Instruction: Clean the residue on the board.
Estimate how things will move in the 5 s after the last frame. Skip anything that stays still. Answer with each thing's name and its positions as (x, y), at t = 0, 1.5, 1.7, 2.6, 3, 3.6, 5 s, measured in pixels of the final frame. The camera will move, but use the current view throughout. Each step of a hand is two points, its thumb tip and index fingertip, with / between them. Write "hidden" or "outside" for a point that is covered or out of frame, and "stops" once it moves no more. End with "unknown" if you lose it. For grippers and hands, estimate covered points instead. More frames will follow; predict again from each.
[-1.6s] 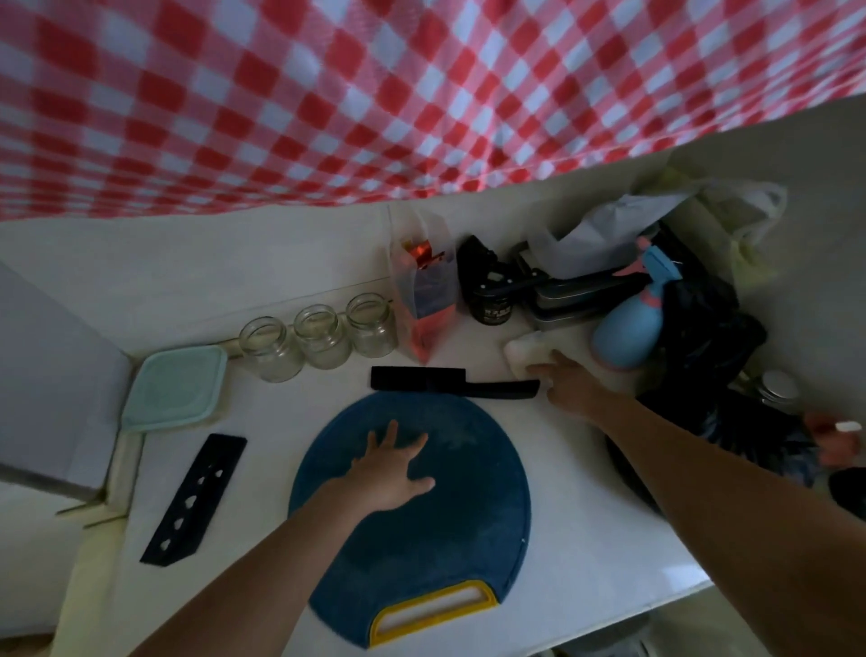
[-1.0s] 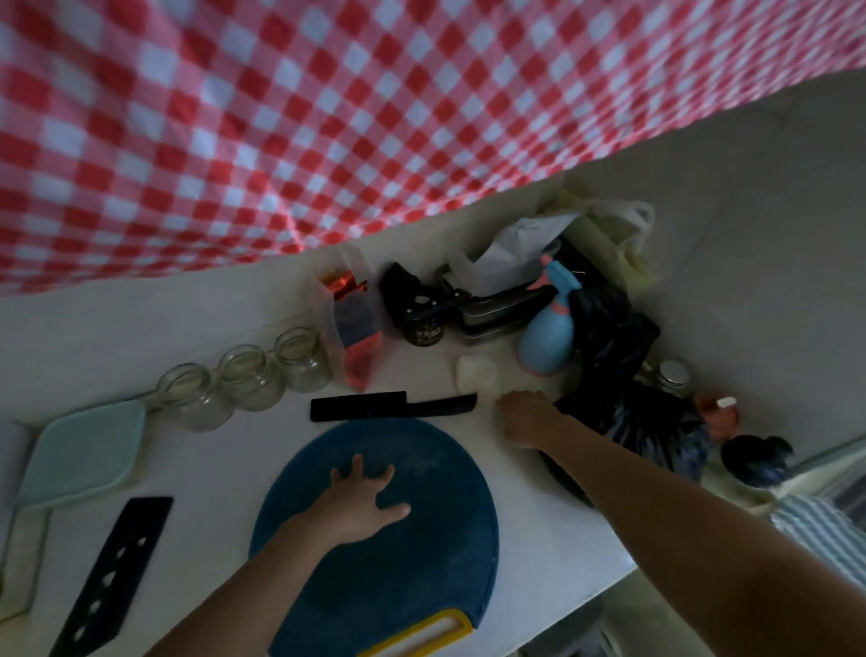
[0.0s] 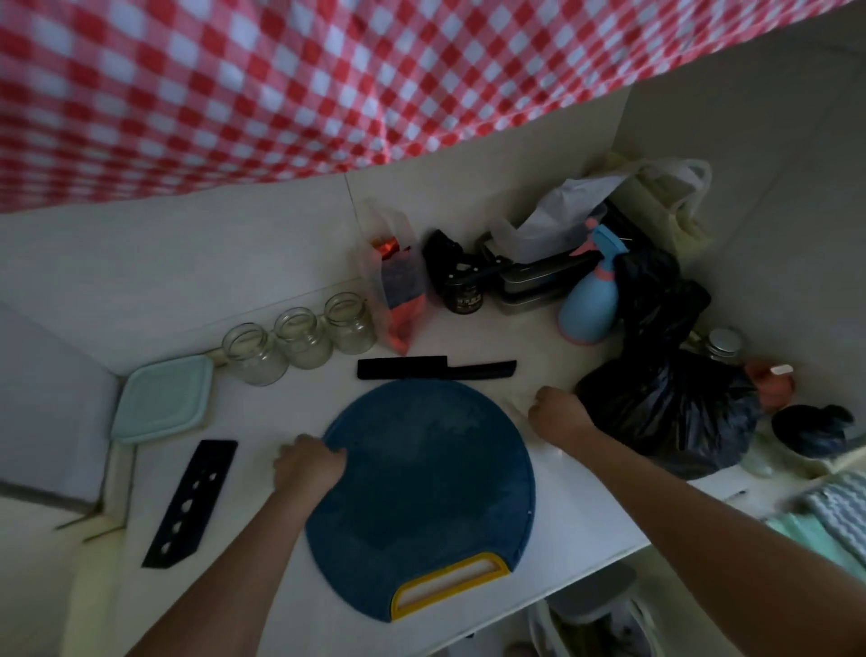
round blue cutting board with yellow handle: (422, 490) (659, 566) (673, 578) (660, 567) (660, 570) (665, 536) (658, 485)
white paper tissue: (530, 419) (681, 459) (672, 438) (717, 484) (754, 498) (653, 477) (784, 536)
left hand: (340, 445)/(312, 457) (639, 400)/(612, 443) (655, 403)/(663, 444) (677, 426)/(635, 467) (674, 421)/(602, 461) (672, 406)/(632, 448) (610, 361)/(608, 397)
right hand: (539, 404)/(543, 402) (690, 472)/(686, 463) (664, 456)/(665, 444) (712, 489)/(713, 491) (776, 478)/(736, 497) (646, 485)/(637, 481) (781, 540)/(778, 541)

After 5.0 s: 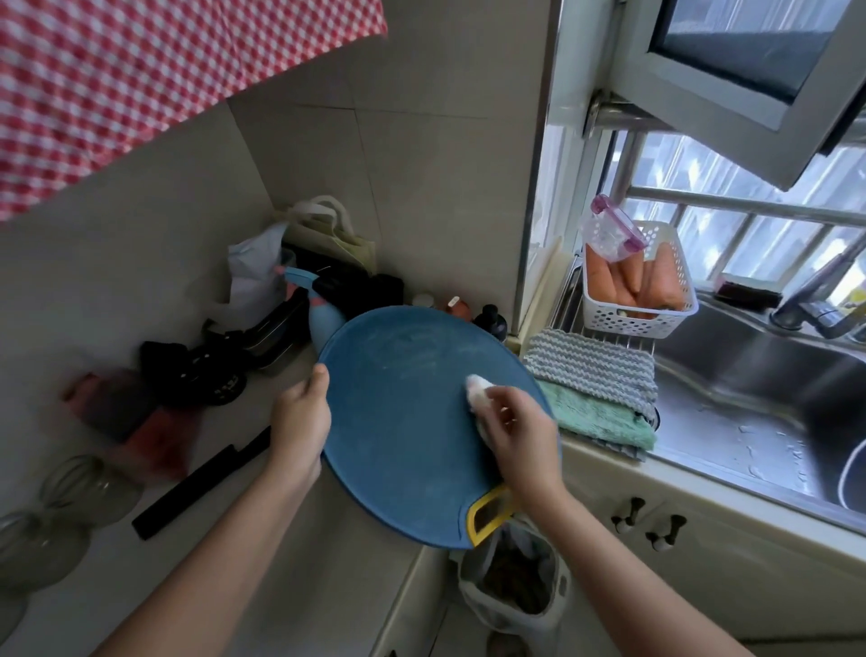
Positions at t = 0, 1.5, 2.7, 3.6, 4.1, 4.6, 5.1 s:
round blue cutting board with yellow handle: (426, 423) (426, 472) (432, 477) (435, 459) (451, 455) (480, 408) (460, 364)
white paper tissue: (479, 398) (451, 445) (525, 450) (422, 336) (545, 365) (547, 384) (548, 407)
left hand: (321, 360)/(335, 387) (362, 401)/(367, 393) (402, 391)/(415, 383) (413, 371)/(430, 357) (417, 371)/(439, 356) (429, 350)/(447, 329) (394, 316)/(401, 294)
right hand: (478, 402)/(480, 404) (452, 469)/(441, 448) (527, 457)/(518, 447) (430, 347)/(421, 347) (546, 370)/(538, 376) (540, 494)/(531, 498) (557, 411)/(549, 403)

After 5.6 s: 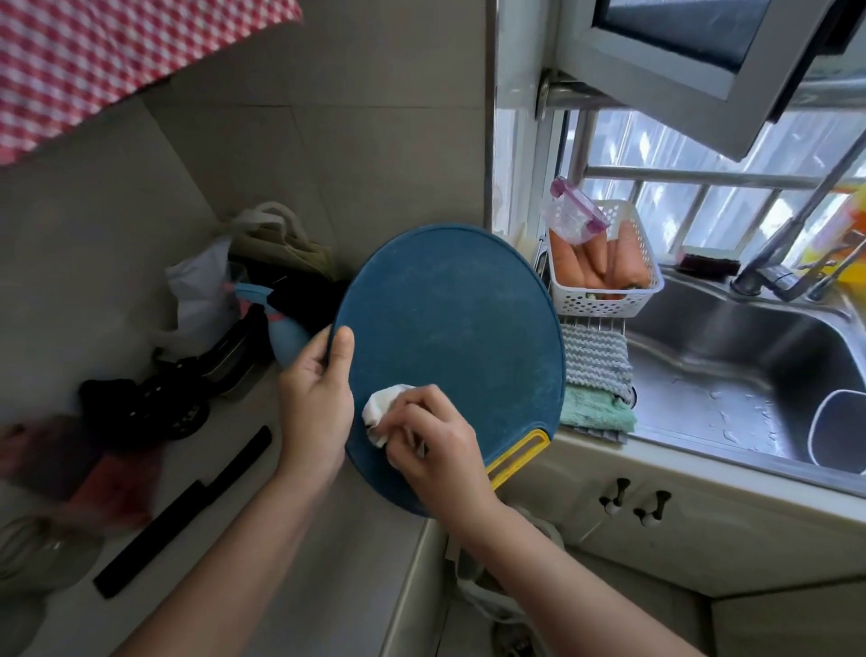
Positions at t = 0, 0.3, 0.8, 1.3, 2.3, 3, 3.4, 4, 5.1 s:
round blue cutting board with yellow handle: (449, 363) (419, 396) (300, 467) outside outside stops
white paper tissue: (384, 410) (525, 408) (477, 384) (340, 440) (290, 449) (283, 381) (281, 404) (273, 402) (273, 402)
light green cloth: (595, 410) (595, 410) (595, 410) (595, 410) (595, 410) (595, 410) (595, 410) (595, 410) (539, 393)
left hand: (343, 328)/(362, 342) (324, 330)/(351, 343) (164, 419)/(187, 420) outside outside outside/(171, 628) (213, 651)/(169, 632) (288, 625)/(196, 594) (400, 520)/(375, 473)
right hand: (394, 427)/(380, 431) (520, 407)/(516, 403) (485, 391)/(480, 402) (328, 435)/(323, 450) (280, 458)/(270, 458) (284, 413)/(282, 397) (254, 395)/(259, 400) (333, 376)/(298, 375) (532, 400)/(539, 409)

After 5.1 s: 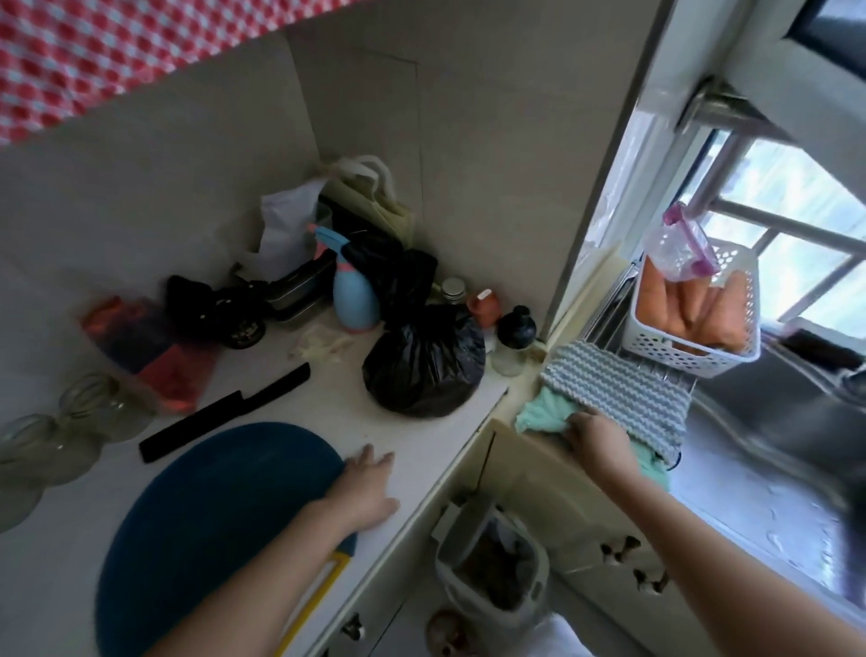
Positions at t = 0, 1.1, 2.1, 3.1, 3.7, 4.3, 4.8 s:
round blue cutting board with yellow handle: (219, 553) (219, 553) (246, 545) (22, 568) outside outside outside
light green cloth: (575, 425) (366, 465) (379, 442) (260, 591) (267, 455) (290, 424) (91, 514)
left hand: (400, 495)/(390, 442) (338, 479)/(351, 451) (125, 569)/(123, 622) outside outside outside outside
right hand: (566, 429)/(569, 441) (368, 441)/(351, 416) (339, 485)/(341, 447) (248, 648)/(238, 615) (225, 486)/(250, 446) (261, 446)/(280, 412) (46, 551)/(48, 510)

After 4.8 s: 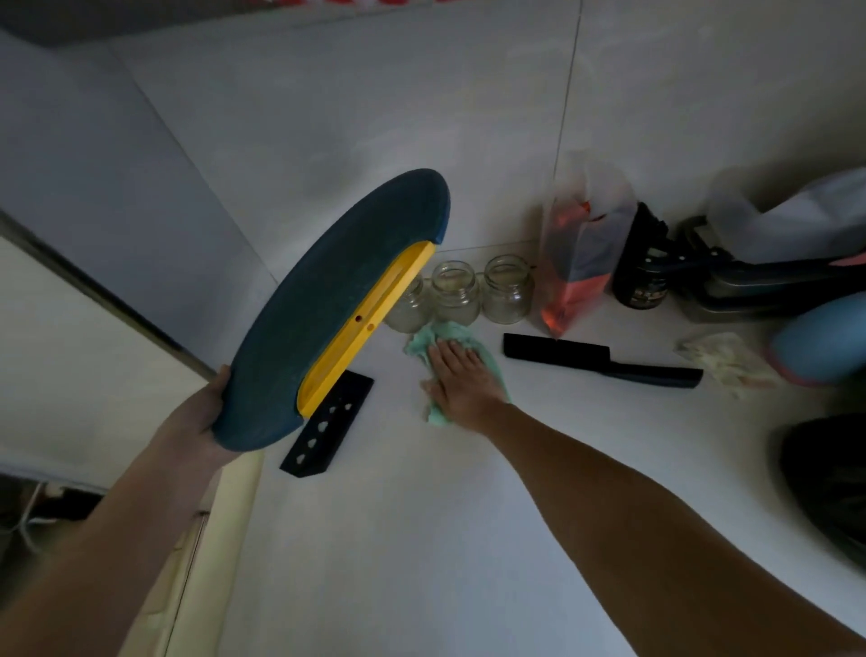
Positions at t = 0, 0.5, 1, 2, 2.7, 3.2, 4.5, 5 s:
round blue cutting board with yellow handle: (332, 309) (310, 333) (332, 362) (530, 510) (538, 489) (553, 493) stops
light green cloth: (453, 366) (424, 434) (424, 573) (819, 628) (833, 605) (708, 586) outside outside
left hand: (234, 367)/(257, 365) (197, 380)/(233, 385) (215, 425)/(254, 412) (428, 455)/(448, 473) (454, 480)/(439, 447) (746, 493)/(745, 504) outside outside
right hand: (427, 374)/(435, 342) (396, 454)/(396, 410) (414, 642)/(399, 592) (794, 618)/(810, 614) (804, 567)/(820, 537) (804, 520)/(733, 454) outside outside

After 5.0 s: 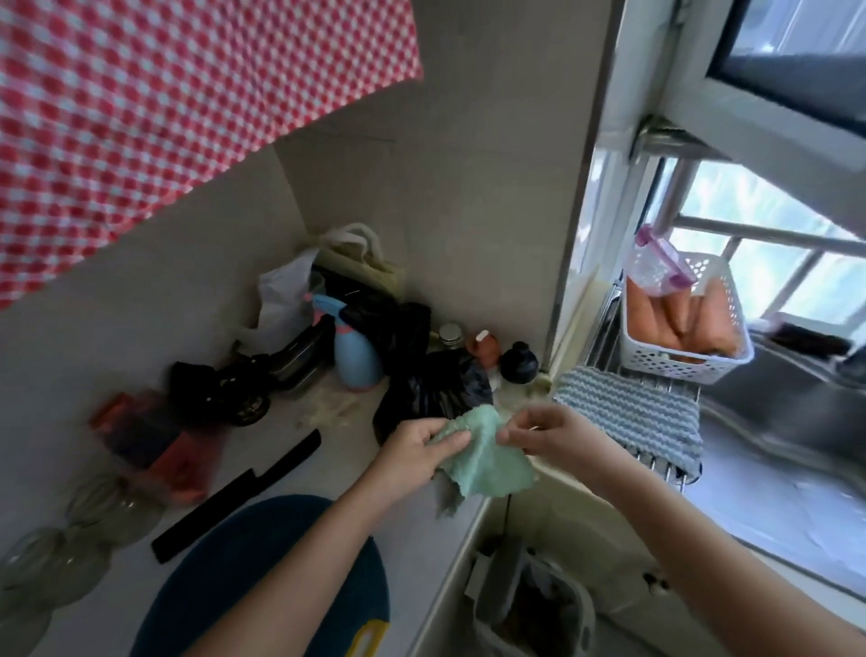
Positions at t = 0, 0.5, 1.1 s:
light green cloth: (482, 455) (592, 448) (619, 462)
left hand: (467, 435)/(476, 439) (529, 425)/(532, 416) (505, 432)/(510, 419)
right hand: (491, 436)/(502, 440) (591, 426)/(591, 425) (631, 453)/(651, 447)

